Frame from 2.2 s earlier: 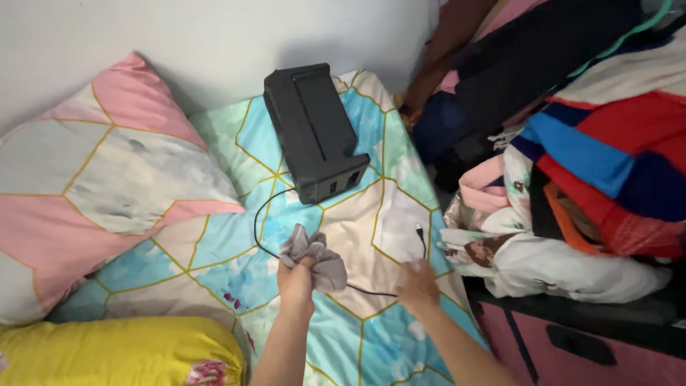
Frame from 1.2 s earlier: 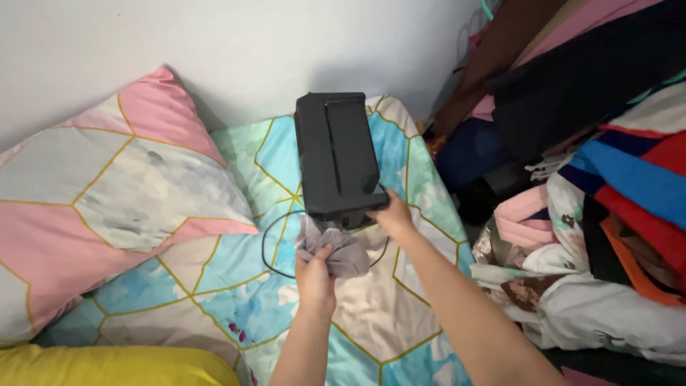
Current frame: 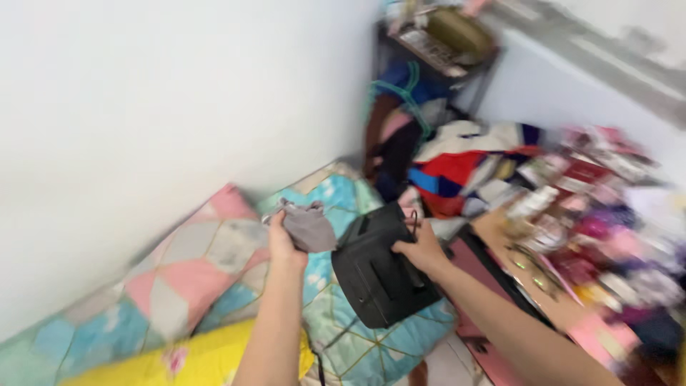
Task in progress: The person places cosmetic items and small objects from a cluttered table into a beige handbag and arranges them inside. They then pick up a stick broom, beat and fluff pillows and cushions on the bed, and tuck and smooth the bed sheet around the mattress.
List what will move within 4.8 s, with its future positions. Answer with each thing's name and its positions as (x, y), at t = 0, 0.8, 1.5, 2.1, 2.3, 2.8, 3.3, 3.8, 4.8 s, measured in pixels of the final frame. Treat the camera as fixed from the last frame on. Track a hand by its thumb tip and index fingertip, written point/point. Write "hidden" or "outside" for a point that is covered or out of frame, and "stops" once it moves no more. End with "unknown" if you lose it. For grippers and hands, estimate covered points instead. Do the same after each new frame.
black portable speaker: (384, 266) outside outside outside outside stops
crumpled gray cloth: (304, 225) (660, 384) outside outside outside outside outside outside hidden
thin black cable: (341, 335) outside outside outside outside outside outside hidden hidden
left hand: (279, 210)/(290, 203) (682, 330)/outside outside outside outside outside outside outside (388, 327)/(390, 308)
right hand: (395, 245)/(399, 230) outside outside outside outside outside outside outside (538, 349)/(547, 330)

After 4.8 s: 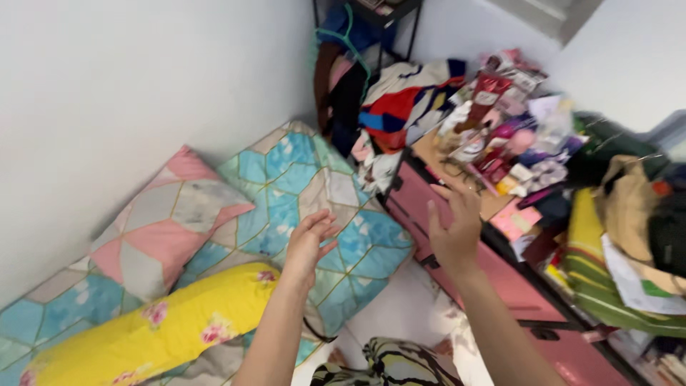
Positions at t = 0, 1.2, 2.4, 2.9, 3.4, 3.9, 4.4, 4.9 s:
stick broom: outside outside outside outside outside outside (10, 375) (88, 249)
left hand: (326, 221)/(329, 211) outside/(397, 376) outside outside outside outside (166, 345)/(178, 343) (181, 266)/(203, 268)
right hand: (432, 204)/(435, 187) outside outside outside outside outside (166, 378)/(169, 382) (191, 271)/(187, 280)

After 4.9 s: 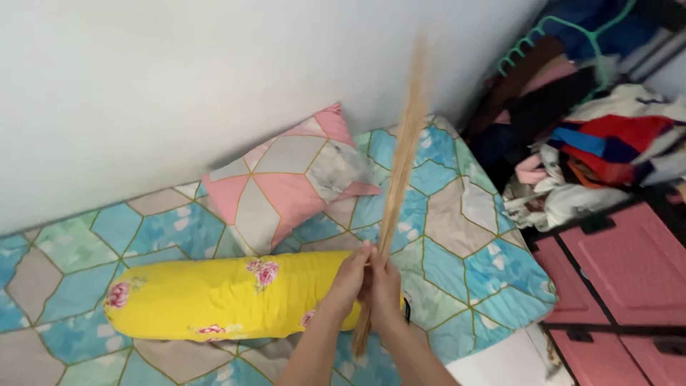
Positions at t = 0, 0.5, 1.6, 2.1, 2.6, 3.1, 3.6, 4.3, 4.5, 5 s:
stick broom: (397, 193) (360, 162) (327, 161) (336, 168) (358, 172) (189, 135) (153, 185) (48, 270) outside outside
pink and gray pillow: (287, 180) (287, 180) (292, 183) (285, 171) (245, 154) (105, 180) outside outside outside outside
left hand: (366, 244)/(381, 254) (287, 212)/(295, 216) (250, 220)/(237, 240) (265, 201)/(260, 200) (242, 148)/(237, 148) (69, 157)/(24, 147) outside outside outside outside
right hand: (377, 254)/(367, 264) (342, 194)/(341, 204) (319, 187)/(317, 193) (328, 204)/(328, 207) (377, 210)/(377, 225) (323, 264)/(318, 238) (282, 284)/(280, 255) (135, 342)/(156, 298) (50, 322)/(45, 338) outside

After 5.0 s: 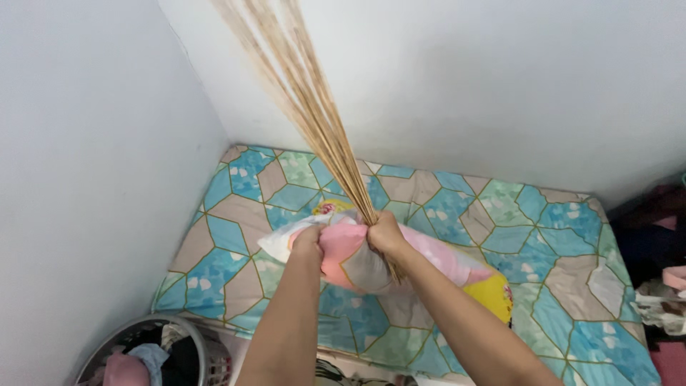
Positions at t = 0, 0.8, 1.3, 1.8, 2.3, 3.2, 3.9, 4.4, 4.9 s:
stick broom: (332, 145) (404, 152) (415, 205) (433, 263) (387, 232) (74, 275) (187, 222) (174, 249) (174, 255)
pink and gray pillow: (364, 254) (319, 200) (317, 209) (321, 208) (284, 243) outside outside outside outside
left hand: (334, 225)/(344, 228) (300, 195)/(295, 186) (294, 206)/(289, 189) (296, 199)/(291, 185) (247, 230)/(250, 226) outside outside outside outside/(97, 383)
right hand: (365, 230)/(361, 229) (424, 256)/(425, 225) (445, 260)/(447, 239) (472, 282)/(467, 271) (375, 238)/(363, 251) (90, 353)/(99, 353) (183, 296)/(187, 287) (172, 326)/(175, 317) (168, 328)/(171, 318)

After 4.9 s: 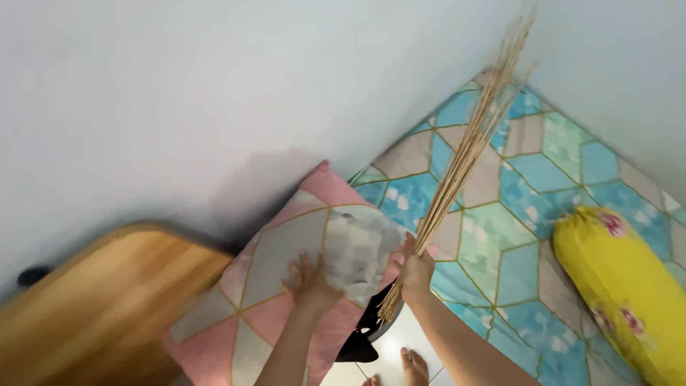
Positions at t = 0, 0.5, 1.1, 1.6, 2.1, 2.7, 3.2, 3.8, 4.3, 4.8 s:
stick broom: (459, 172) (618, 202) (671, 252) (642, 249) (673, 246) outside outside outside outside outside
pink and gray pillow: (289, 284) (413, 222) stops
yellow floral bolster: (627, 300) (627, 300) (627, 300) outside outside outside outside outside outside outside
left hand: (347, 295)/(322, 249) (531, 276)/(512, 217) (637, 299)/(626, 256) (616, 292)/(603, 254) (584, 255)/(548, 244) (683, 209)/(662, 201) outside outside outside outside
right hand: (405, 245)/(407, 234) (554, 274)/(558, 264) (674, 333)/outside (633, 305)/(654, 296) (660, 329)/(663, 327) outside outside outside outside outside

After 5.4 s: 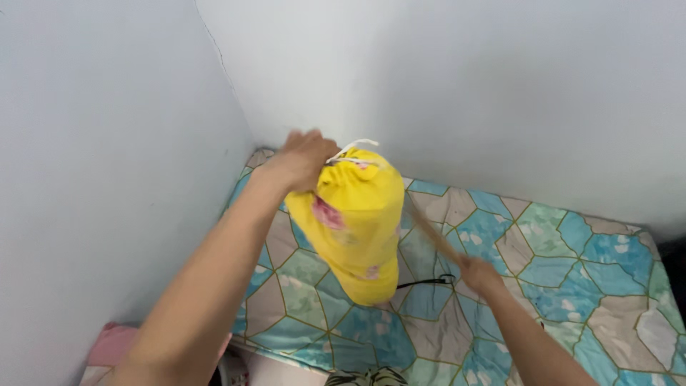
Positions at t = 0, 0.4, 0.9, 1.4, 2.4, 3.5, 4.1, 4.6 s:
stick broom: (437, 238) (395, 294) (331, 186) (454, 290) (360, 191) (320, 189) (115, 235) (33, 331)
yellow floral bolster: (354, 225) (318, 240) (318, 249) (320, 253) (312, 256) (231, 316) outside outside
left hand: (318, 174)/(337, 159) (289, 168)/(291, 166) (278, 170)/(281, 169) (279, 172)/(281, 170) (241, 336)/(197, 293) (223, 318)/(221, 336) outside outside
right hand: (457, 264)/(451, 257) (419, 316)/(417, 312) (395, 286)/(393, 287) (452, 317)/(454, 323) (317, 238)/(322, 240) (350, 271)/(356, 258) (125, 300)/(142, 297) outside

